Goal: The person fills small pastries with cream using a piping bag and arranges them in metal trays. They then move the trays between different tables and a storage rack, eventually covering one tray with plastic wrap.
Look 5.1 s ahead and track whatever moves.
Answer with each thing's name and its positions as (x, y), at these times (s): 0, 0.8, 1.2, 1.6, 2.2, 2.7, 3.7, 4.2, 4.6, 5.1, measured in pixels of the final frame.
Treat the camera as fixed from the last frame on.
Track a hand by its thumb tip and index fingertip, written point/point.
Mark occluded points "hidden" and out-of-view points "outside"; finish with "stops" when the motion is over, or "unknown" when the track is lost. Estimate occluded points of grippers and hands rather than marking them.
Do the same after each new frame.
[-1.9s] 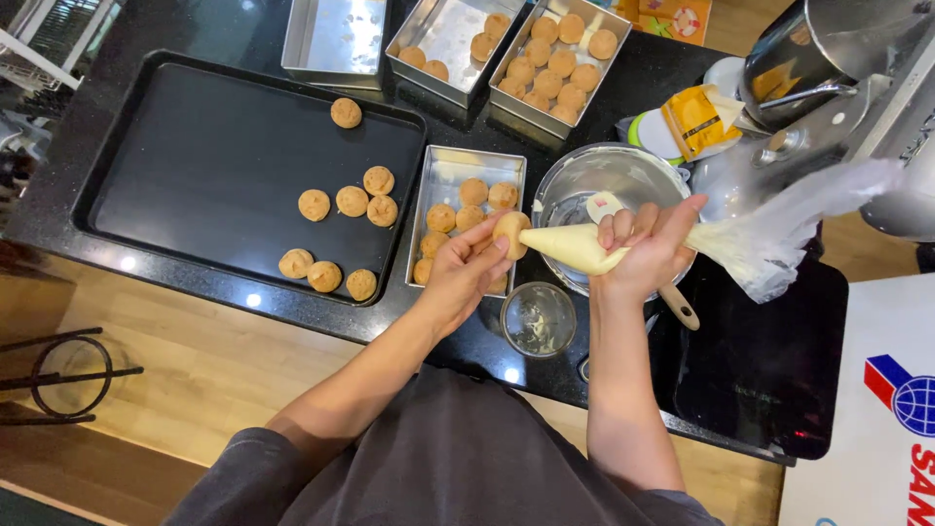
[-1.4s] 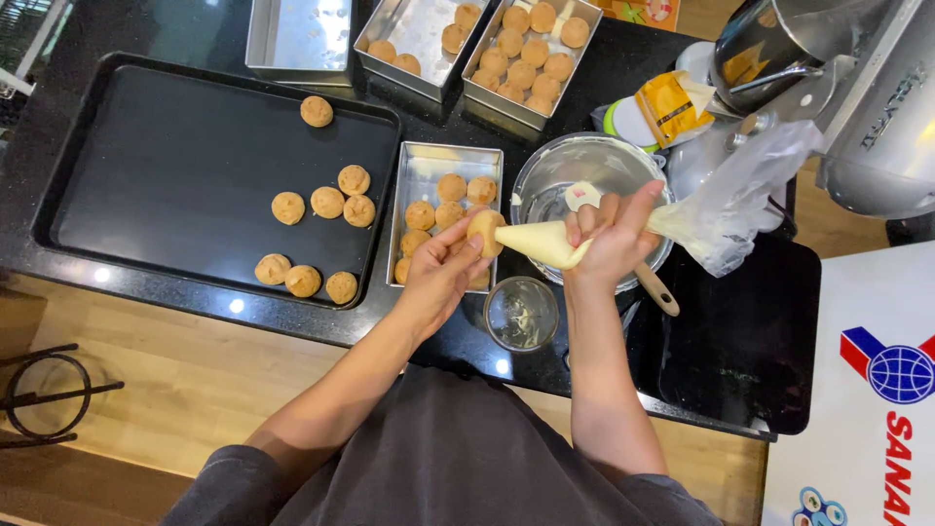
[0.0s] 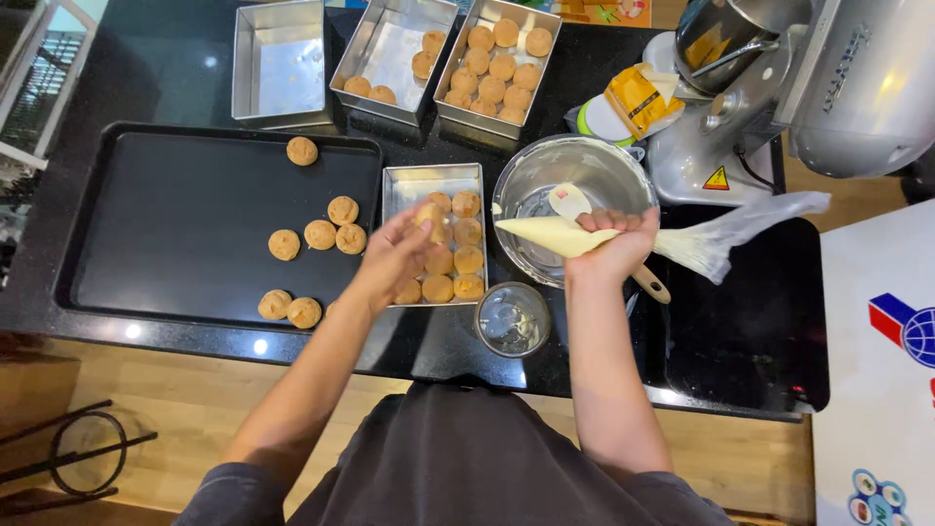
piping bag of cream: (628, 238) (676, 209) (623, 134) (633, 139) (689, 209) (689, 216) (689, 227) (662, 222) (632, 217) (607, 207)
round golden pastry: (431, 222) (410, 202) (401, 194) stops
left hand: (426, 224)/(431, 202) (497, 196)/(490, 151) (644, 107)/(676, 121) (688, 124)/(727, 156) (405, 203)/(404, 199) (411, 186)/(405, 175) (320, 246)/(311, 230) (274, 268)/(260, 250) (243, 298)/(234, 288) (270, 282)/(258, 266)
right hand: (661, 208)/(631, 234) (653, 168)/(632, 192) (635, 153)/(618, 135) (597, 160)/(634, 132) (704, 201)/(687, 222) (701, 214)/(679, 233) (724, 209)/(681, 229) (702, 199)/(680, 222) (668, 197)/(648, 222) (638, 181)/(612, 200)

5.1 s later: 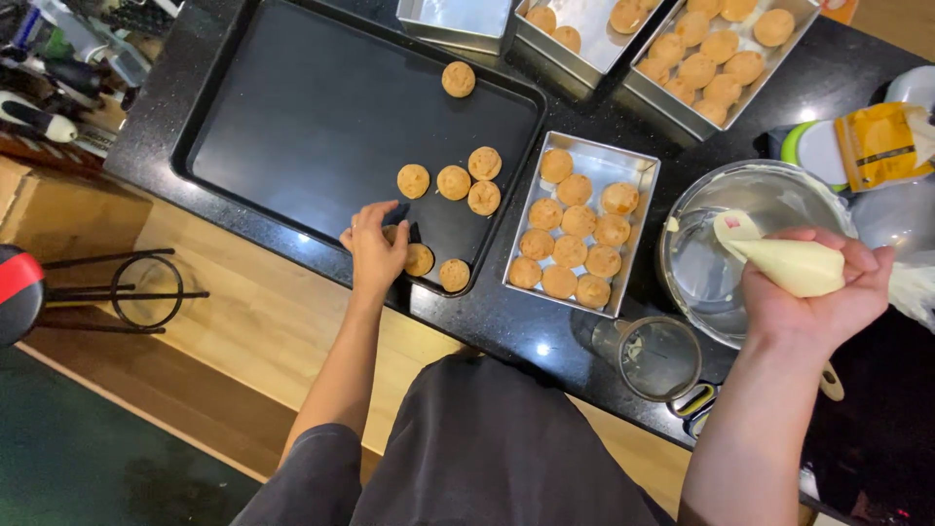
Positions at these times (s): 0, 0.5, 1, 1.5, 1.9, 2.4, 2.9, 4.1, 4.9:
piping bag of cream: (840, 272) (902, 303) (856, 289) (835, 265) (844, 276) (899, 333) (902, 342) (885, 334) (861, 325)
round golden pastry: (413, 181) (413, 181) (427, 181) (423, 169) (611, 212) (679, 263) stops
left hand: (404, 225)/(396, 205) (418, 178)/(402, 150) (433, 192)/(413, 162) (424, 166)/(421, 151) (596, 220)/(603, 194) (675, 280)/(688, 243) (685, 290)/(693, 254) stops
right hand: (893, 253)/(864, 272) outside/(921, 307) (907, 286)/(866, 291) (882, 253)/(838, 263) (888, 257)/(843, 273) outside/(872, 338) outside/(877, 340) (931, 294)/(854, 333) (901, 287)/(843, 312)

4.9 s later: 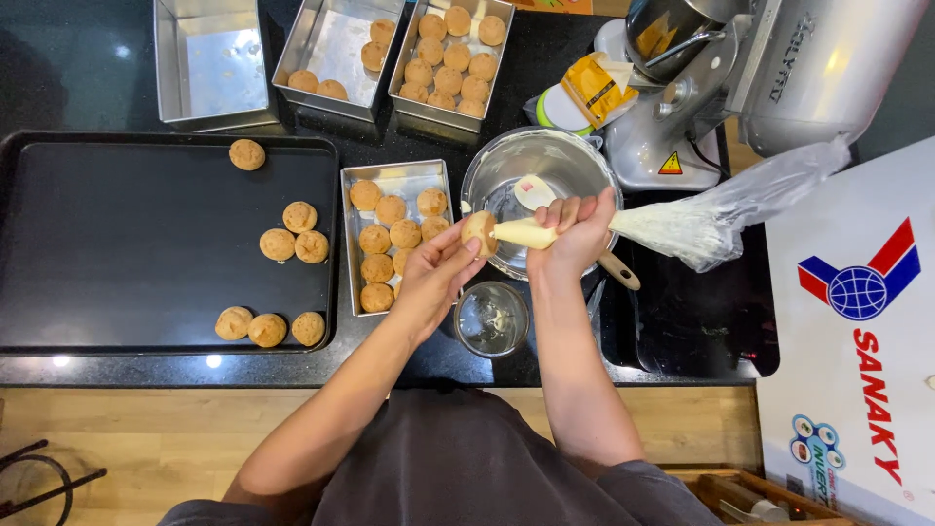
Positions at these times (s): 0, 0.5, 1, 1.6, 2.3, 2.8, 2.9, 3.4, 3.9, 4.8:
piping bag of cream: (602, 226) (648, 240) (669, 259) (662, 260) (668, 260) (669, 262) (670, 262) (672, 265) (666, 260) (618, 220)
round golden pastry: (479, 234) (488, 213) (396, 163) (408, 178) (425, 166) (436, 176) (438, 185) hidden hidden (409, 182)
left hand: (473, 245)/(479, 220) (479, 214)/(487, 207) (412, 170)/(395, 154) (425, 185)/(404, 169) (432, 158)/(423, 155) (449, 176)/(436, 165) (452, 186)/(437, 172) (455, 203)/(459, 179) (418, 200)/(423, 172) (241, 287)/(225, 272)
right hand: (612, 189)/(587, 222) (664, 215)/(636, 234) (687, 232)/(659, 254) (676, 235)/(651, 259) (682, 234)/(655, 261) (683, 232)/(655, 259) (683, 233)/(655, 261) (684, 237)/(656, 264) (680, 232)/(651, 260) (629, 189)/(613, 214)

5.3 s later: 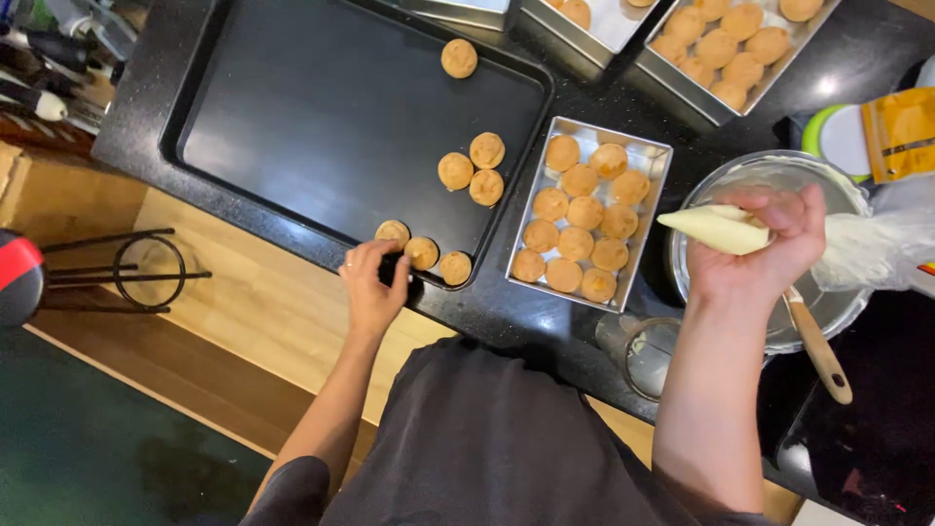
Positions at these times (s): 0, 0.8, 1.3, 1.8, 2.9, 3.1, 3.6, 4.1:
piping bag of cream: (796, 240) (712, 230) (700, 239) (717, 254) (722, 252) (728, 259) (751, 259) (832, 327)
round golden pastry: (486, 187) (486, 187) (486, 187) (486, 187) (488, 187) (489, 189) (483, 177) (588, 232)
left hand: (406, 259)/(397, 246) (448, 276)/(394, 236) (405, 256)/(384, 231) (426, 256)/(414, 231) (485, 202)/(480, 176) (490, 197)/(486, 180) (486, 182)/(484, 171) (580, 255)/(603, 220)
right hand: (818, 189)/(795, 233) (720, 175)/(696, 226) (708, 193)/(681, 238) (725, 210)/(697, 253) (725, 208)/(698, 248) (735, 214)/(706, 255) (785, 222)/(725, 247) (914, 296)/(794, 309)

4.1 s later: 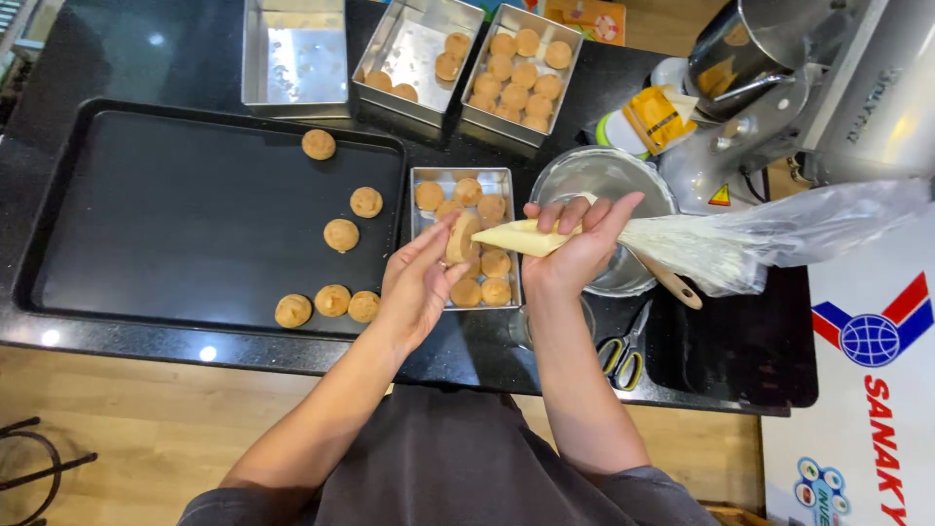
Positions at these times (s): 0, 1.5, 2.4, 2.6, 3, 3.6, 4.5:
piping bag of cream: (614, 237) (720, 258) (716, 267) (710, 265) (714, 266) (749, 272) (761, 284)
round golden pastry: (462, 238) (579, 255) (592, 259) (589, 259) (590, 255) (567, 254) (514, 206)
left hand: (444, 237)/(457, 213) (572, 252)/(586, 244) (581, 252)/(599, 253) (580, 251)/(597, 252) (590, 258)/(598, 251) (566, 248)/(570, 232) (527, 213)/(517, 187)
right hand: (644, 200)/(590, 233) (720, 226)/(667, 255) (720, 234)/(665, 259) (709, 229)/(659, 258) (719, 227)/(671, 255) (775, 246)/(714, 257) (783, 256)/(727, 275)

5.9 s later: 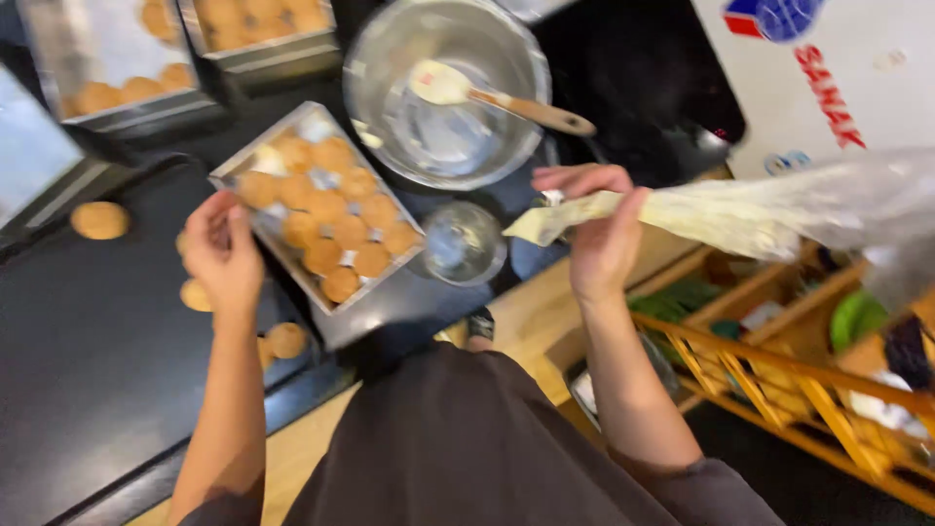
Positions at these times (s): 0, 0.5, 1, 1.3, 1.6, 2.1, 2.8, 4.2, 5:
piping bag of cream: (657, 209) (766, 401) hidden hidden hidden hidden hidden hidden hidden
large black baking tray: (110, 365) (110, 365) (110, 365) (110, 365) (110, 365) (110, 365) (110, 365) (154, 351) (123, 388)
round golden pastry: (99, 221) (99, 221) (99, 221) (99, 221) (99, 221) (99, 221) (99, 221) (99, 221) (164, 482)
round golden pastry: (226, 252) (226, 252) (226, 252) (226, 252) (226, 252) (226, 252) (296, 351) (306, 337) (238, 500)
round golden pastry: (196, 295) (196, 295) (196, 295) (196, 295) (196, 295) (196, 295) (196, 295) (196, 295) (202, 490)
round golden pastry: (247, 394) (247, 394) (247, 394) (257, 394) (270, 395) (245, 419) (245, 419) (245, 419) outside
round golden pastry: (263, 352) (263, 352) (263, 352) (263, 352) (263, 352) (263, 352) (263, 352) (263, 352) outside
round golden pastry: (286, 340) (286, 340) (286, 340) (286, 340) (312, 361) (320, 374) (320, 374) (320, 374) outside
left hand: (236, 210)/(225, 196) (308, 257)/(306, 252) (299, 348)/(267, 340) (294, 364)/(229, 372) (300, 387)/(254, 367) (223, 360)/(189, 335) (145, 313)/(85, 288) (284, 403)/(314, 409) (293, 449)/(300, 458)
right hand: (644, 190)/(575, 194) (718, 371)/(711, 356) (578, 291)/(564, 288) (436, 360)/(427, 358) (306, 368)/(303, 345) (270, 337)/(238, 309) (291, 354)/(265, 336) (270, 331)/(290, 276) (105, 339)/(111, 298)

